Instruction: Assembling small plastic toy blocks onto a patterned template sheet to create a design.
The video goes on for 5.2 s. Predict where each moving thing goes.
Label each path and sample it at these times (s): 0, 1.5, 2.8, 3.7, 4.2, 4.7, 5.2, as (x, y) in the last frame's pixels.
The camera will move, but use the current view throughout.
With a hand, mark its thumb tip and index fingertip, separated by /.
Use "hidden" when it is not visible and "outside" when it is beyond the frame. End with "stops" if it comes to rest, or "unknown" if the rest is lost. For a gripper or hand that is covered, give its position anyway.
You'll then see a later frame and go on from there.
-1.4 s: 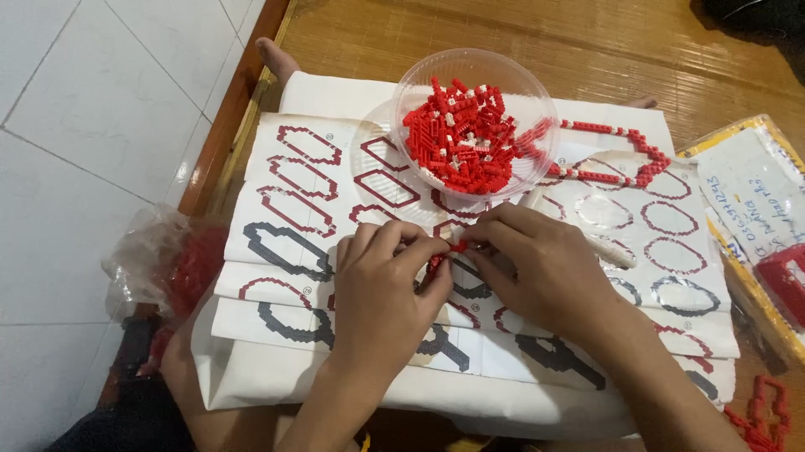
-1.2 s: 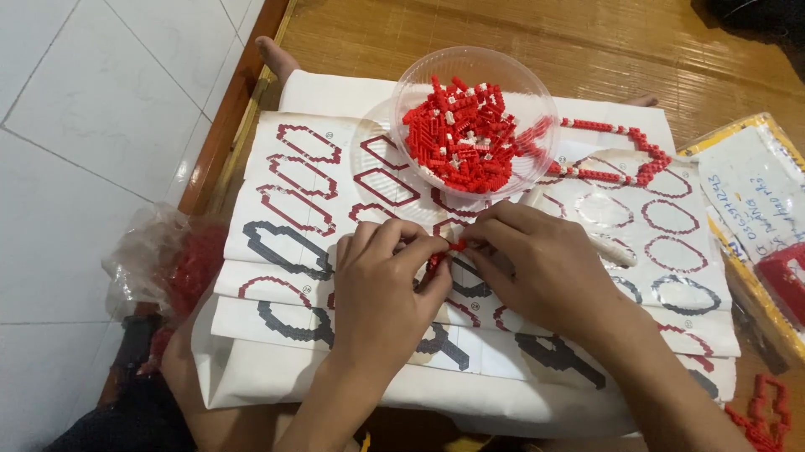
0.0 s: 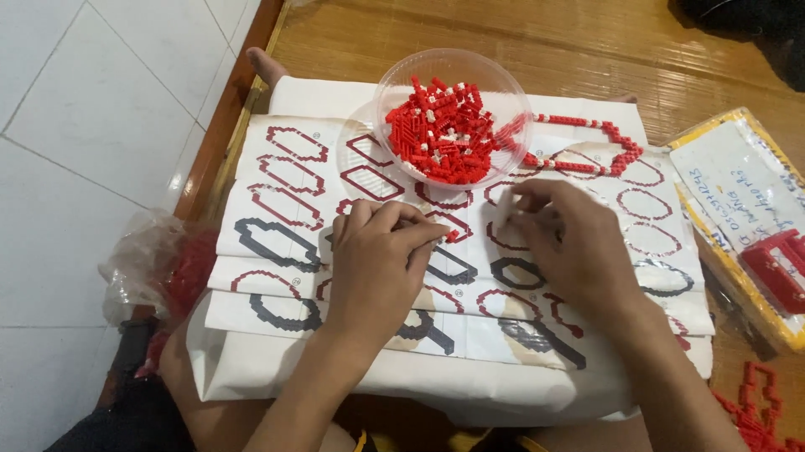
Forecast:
small white toy hammer: (513, 211) (450, 233) (510, 202) (518, 199) stops
small red and white block assembly: (449, 237) (422, 235) (450, 235) (444, 229) (426, 215) (418, 218) (418, 215)
left hand: (431, 239)/(448, 232) (414, 244)/(419, 230) (449, 236)/(453, 229) (444, 235)/(448, 220) (423, 225)/(426, 210) (425, 222)/(423, 205) (422, 219)/(422, 203)
right hand: (522, 221)/(515, 192) (457, 243)/(439, 224) (516, 218)/(513, 191) (518, 192)/(512, 177) (474, 139)/(451, 141) (463, 112)/(442, 120) (472, 109)/(447, 116)

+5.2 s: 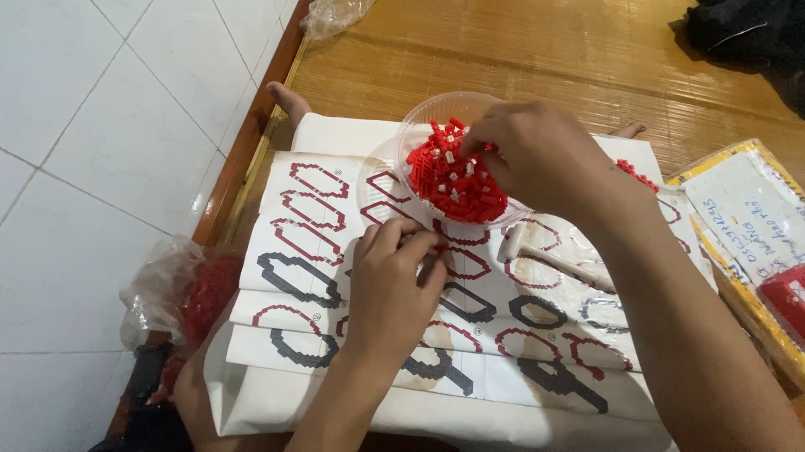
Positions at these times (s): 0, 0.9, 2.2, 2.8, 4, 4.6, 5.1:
left hand: (441, 257)/(441, 240) (441, 256)/(442, 238) (446, 256)/(441, 239) (445, 257)/(440, 238) (443, 257)/(439, 239) (442, 206)/(454, 180) (431, 167)/(436, 145)
right hand: (491, 151)/(465, 156) (496, 147)/(472, 145) (486, 171)/(482, 164) (507, 181)/(490, 175) (481, 205)/(467, 197) (487, 203)/(474, 185) (485, 182)/(480, 169)

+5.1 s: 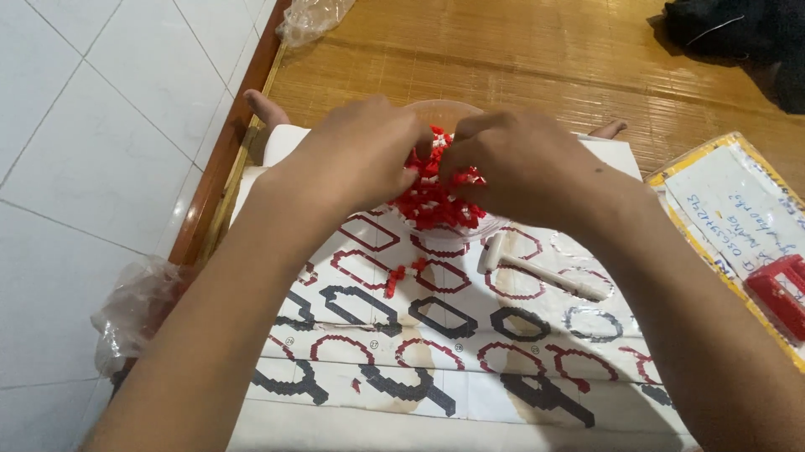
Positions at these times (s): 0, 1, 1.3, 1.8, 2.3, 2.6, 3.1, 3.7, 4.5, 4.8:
small red and white block assembly: (402, 275) (410, 298) (411, 299) (420, 300) (421, 301) (421, 302) (418, 301) (420, 301) (426, 304) (428, 305)
left hand: (403, 181)/(407, 157) (414, 304)/(415, 290) (414, 304)/(414, 293) (426, 306)/(424, 292) (425, 307)/(425, 294) (425, 306)/(425, 295) (425, 307)/(425, 295) (426, 306)/(424, 295) (432, 310)/(428, 303) (432, 311)/(428, 305)
right hand: (460, 194)/(454, 180) (454, 305)/(447, 300) (452, 290)/(438, 285) (456, 290)/(448, 277) (455, 297)/(457, 291) (462, 289)/(440, 283) (459, 296)/(451, 284) stops

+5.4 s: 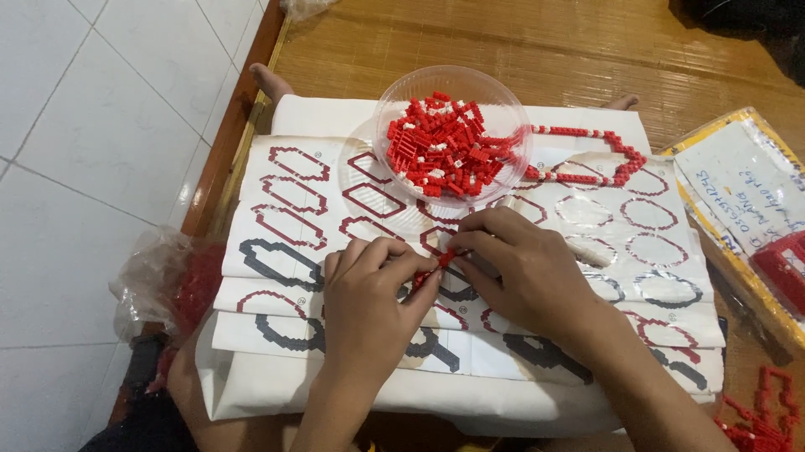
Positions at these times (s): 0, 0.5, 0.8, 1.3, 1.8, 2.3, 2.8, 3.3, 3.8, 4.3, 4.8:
small white toy hammer: (586, 252) (586, 252) (526, 220) (537, 254) (534, 251) (532, 253) (551, 230) (547, 220) (549, 216) (543, 221) (541, 222)
small red and white block assembly: (433, 267) (437, 267) (460, 260) (494, 260) (495, 258) (501, 258) (505, 258) (488, 253) stops
left hand: (435, 273)/(433, 268) (442, 275)/(438, 269) (453, 268)/(456, 264) (480, 265)/(489, 253) (487, 265)/(494, 252) (494, 263)/(500, 248) (490, 262)/(507, 246) (488, 260)/(488, 243) (479, 259)/(490, 242) stops
right hand: (462, 257)/(454, 242) (463, 255)/(458, 255) (530, 233)/(532, 207) (554, 270)/(533, 260) (551, 267)/(529, 256) (549, 269)/(530, 258) (565, 245)/(552, 234) (552, 229)/(554, 217) (561, 224)/(554, 216) (549, 228)/(549, 220) (550, 231)/(549, 219)

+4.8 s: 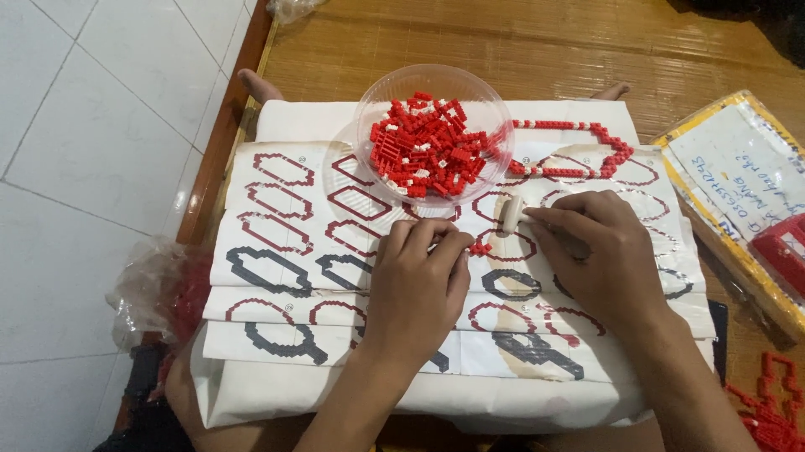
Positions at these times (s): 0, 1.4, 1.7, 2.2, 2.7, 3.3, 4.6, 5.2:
small red and white block assembly: (475, 250) (447, 247) stops
left hand: (460, 259)/(473, 241) (423, 188)/(431, 182) (421, 171)/(425, 167) (433, 167)/(429, 164) (414, 159)/(424, 149) (402, 134)/(393, 155) (390, 163)/(390, 149) (402, 113)/(389, 112)
right hand: (534, 226)/(533, 214) (543, 182)/(540, 170) (502, 128)/(482, 120) (501, 128)/(479, 121) (498, 130)/(482, 124) (510, 128)/(495, 121) (477, 102)/(457, 108) (460, 109)/(439, 106)

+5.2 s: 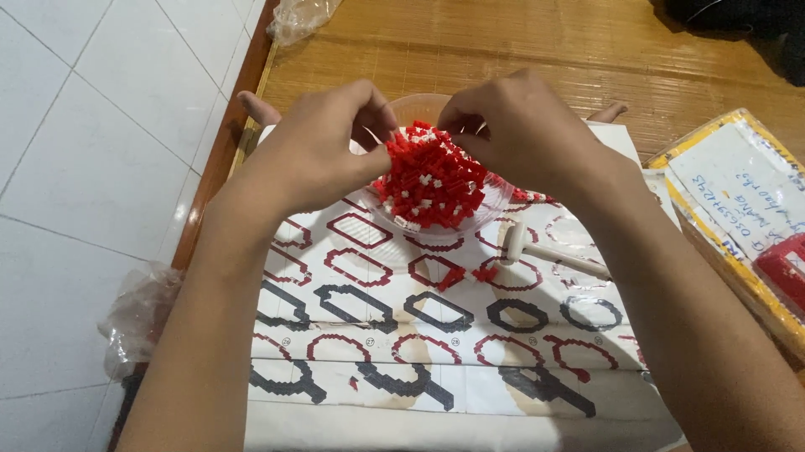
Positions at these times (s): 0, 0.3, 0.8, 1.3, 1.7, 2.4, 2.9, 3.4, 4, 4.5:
flat red studded block slab: hidden hidden (364, 114) (379, 121) (372, 107) (372, 116) (374, 116) (371, 107) (369, 114) (406, 130)
left hand: (407, 145)/(393, 143) (383, 155)/(386, 159) (359, 101)/(361, 94) (360, 108)/(374, 101) (358, 90)/(371, 76) (357, 100)/(366, 88) (361, 102)/(368, 91) (354, 89)/(364, 76) (356, 100)/(363, 89) (416, 196)/(420, 194)
right hand: (465, 137)/(443, 134) (424, 120)/(419, 118) (399, 160)/(386, 129) (450, 158)/(444, 157) (419, 132)/(403, 131) (405, 197)/(389, 176) (411, 168)/(408, 167) (401, 158)/(393, 157) (420, 148)/(415, 145) (479, 134)/(465, 133)

